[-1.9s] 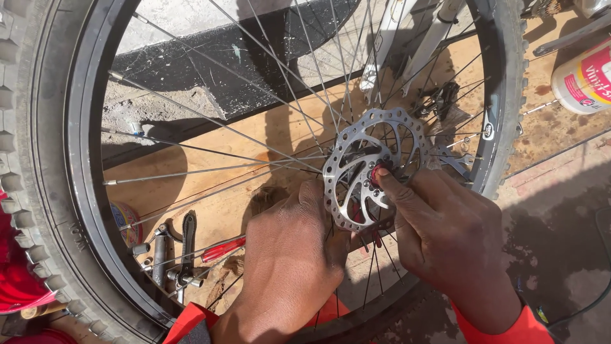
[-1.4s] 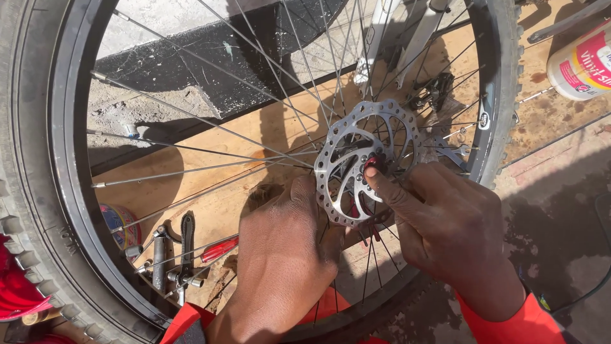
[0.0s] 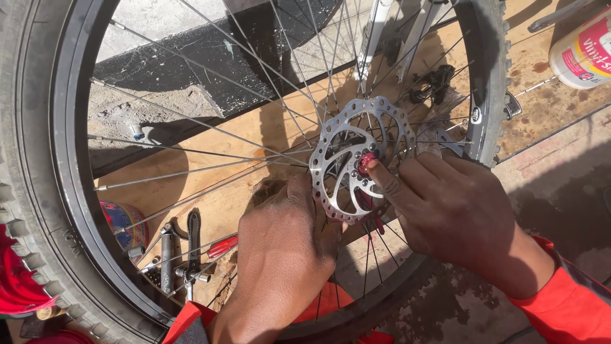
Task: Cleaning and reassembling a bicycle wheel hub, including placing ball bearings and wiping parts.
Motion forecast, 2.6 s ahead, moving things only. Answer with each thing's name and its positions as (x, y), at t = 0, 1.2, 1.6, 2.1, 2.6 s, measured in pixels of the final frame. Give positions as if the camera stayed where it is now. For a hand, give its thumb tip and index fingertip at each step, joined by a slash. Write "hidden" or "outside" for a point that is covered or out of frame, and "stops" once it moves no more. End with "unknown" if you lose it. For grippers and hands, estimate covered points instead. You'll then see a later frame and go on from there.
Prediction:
left hand: (330, 219)/(311, 198) (338, 219)/(316, 204) (336, 220)/(312, 202) (334, 223)/(313, 212) (340, 229)/(307, 206)
right hand: (404, 180)/(372, 166) (379, 207)/(366, 179) (382, 227)/(383, 168) (338, 226)/(374, 157) (383, 217)/(391, 167)

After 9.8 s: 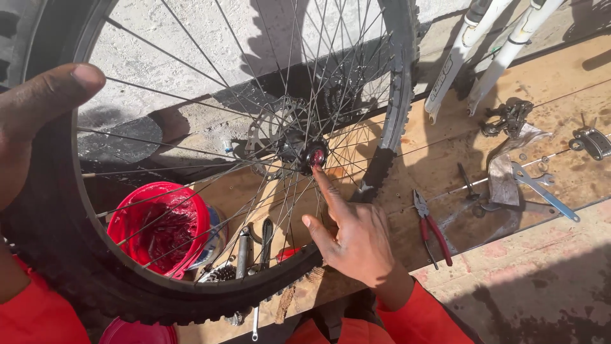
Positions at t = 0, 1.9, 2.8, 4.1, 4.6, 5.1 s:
bicycle wheel with disc rotor: (298, 146) (301, 120) stops
stained cloth rag: (503, 170) (533, 149) (410, 303) (392, 253) (371, 255) (376, 252)
small metal hub ring: (478, 210) (478, 210) (478, 210) hidden hidden (495, 221)
left hand: (101, 75)/(162, 91) (286, 223)/(271, 204) (390, 280)/(404, 273) (401, 234)/(374, 224) (335, 266)/(323, 262) (368, 254)/(362, 262)
right hand: (308, 217)/(317, 167) (534, 169)/(534, 165) (422, 338)/(405, 290) (482, 227)/(478, 220) (477, 224)/(485, 222) (481, 224)/(482, 229)

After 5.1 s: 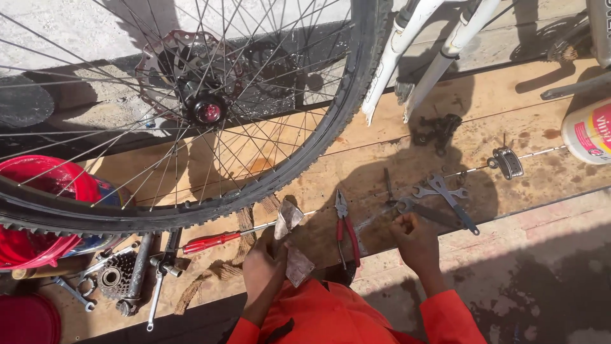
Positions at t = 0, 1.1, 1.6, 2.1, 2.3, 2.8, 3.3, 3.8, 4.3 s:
stained cloth rag: (291, 244) (366, 248) (370, 273) (367, 256) (380, 257) (392, 261) (410, 250) (385, 235) (386, 245)
small metal hub ring: (406, 224) hidden hidden hidden (367, 228) (367, 233) (350, 228) (363, 228) (358, 229)
left hand: (281, 245)/(274, 253) (356, 232)/(348, 258) (364, 237)/(348, 269) (351, 234)/(356, 221) (368, 241)/(369, 231) (371, 237)/(362, 246) (349, 227)/(348, 234) (360, 229)/(356, 230) (359, 228)/(354, 231)
right hand: (394, 225)/(394, 230) (368, 238)/(370, 229) (365, 249)/(371, 254) (378, 235)/(372, 240) (364, 244)/(366, 238) (376, 244)/(375, 243) (398, 234)/(389, 226) (380, 231)/(371, 253) (378, 235)/(371, 241)

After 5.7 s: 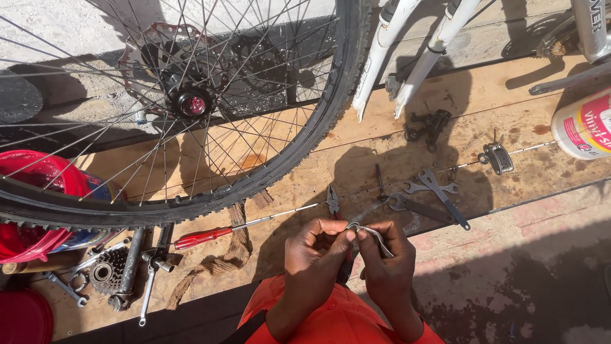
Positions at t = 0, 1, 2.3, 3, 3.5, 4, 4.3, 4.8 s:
stained cloth rag: (374, 243) (372, 247) (374, 247) (383, 243) (393, 234) (383, 233) (396, 221) (406, 229)
small metal hub ring: (352, 227) (353, 231) hidden (374, 222) (376, 228) (365, 225) (377, 240) hidden
left hand: (351, 233)/(351, 230) (351, 237)/(354, 239) (333, 247)/(355, 242) (363, 235)/(360, 232) (353, 242)/(367, 238) (356, 217)/(362, 243) (369, 226)/(376, 251) (315, 234)/(328, 223)
right hand: (362, 232)/(365, 243) (364, 237)/(360, 236) (363, 239)/(365, 247) (378, 226)/(374, 235) (382, 227)/(381, 239) (373, 227)/(372, 240) (387, 213)/(381, 227) (440, 208)/(428, 194)

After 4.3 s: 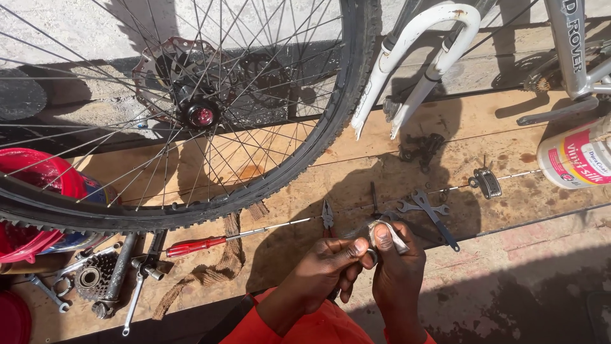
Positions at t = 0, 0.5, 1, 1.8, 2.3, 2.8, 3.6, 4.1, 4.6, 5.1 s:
stained cloth rag: (390, 237) (398, 246) (389, 250) (373, 250) (399, 227) (388, 225) (500, 283) (476, 282) (449, 280) (418, 279)
small metal hub ring: (370, 255) hidden hidden (291, 226) stops
left hand: (363, 240)/(369, 265) (308, 246)/(322, 236) (287, 248)/(291, 220) (336, 243)/(359, 252) (347, 247)/(353, 241) (384, 242)/(392, 253) (472, 238)/(461, 237) (433, 176)/(434, 166) (462, 192)/(461, 190) (347, 270)/(351, 279)
right hand: (381, 228)/(375, 242) (431, 226)/(420, 212) (415, 231)/(406, 222) (405, 221)/(406, 212) (417, 227)/(417, 214) (406, 250)/(401, 232) (499, 284)/(495, 297) unknown

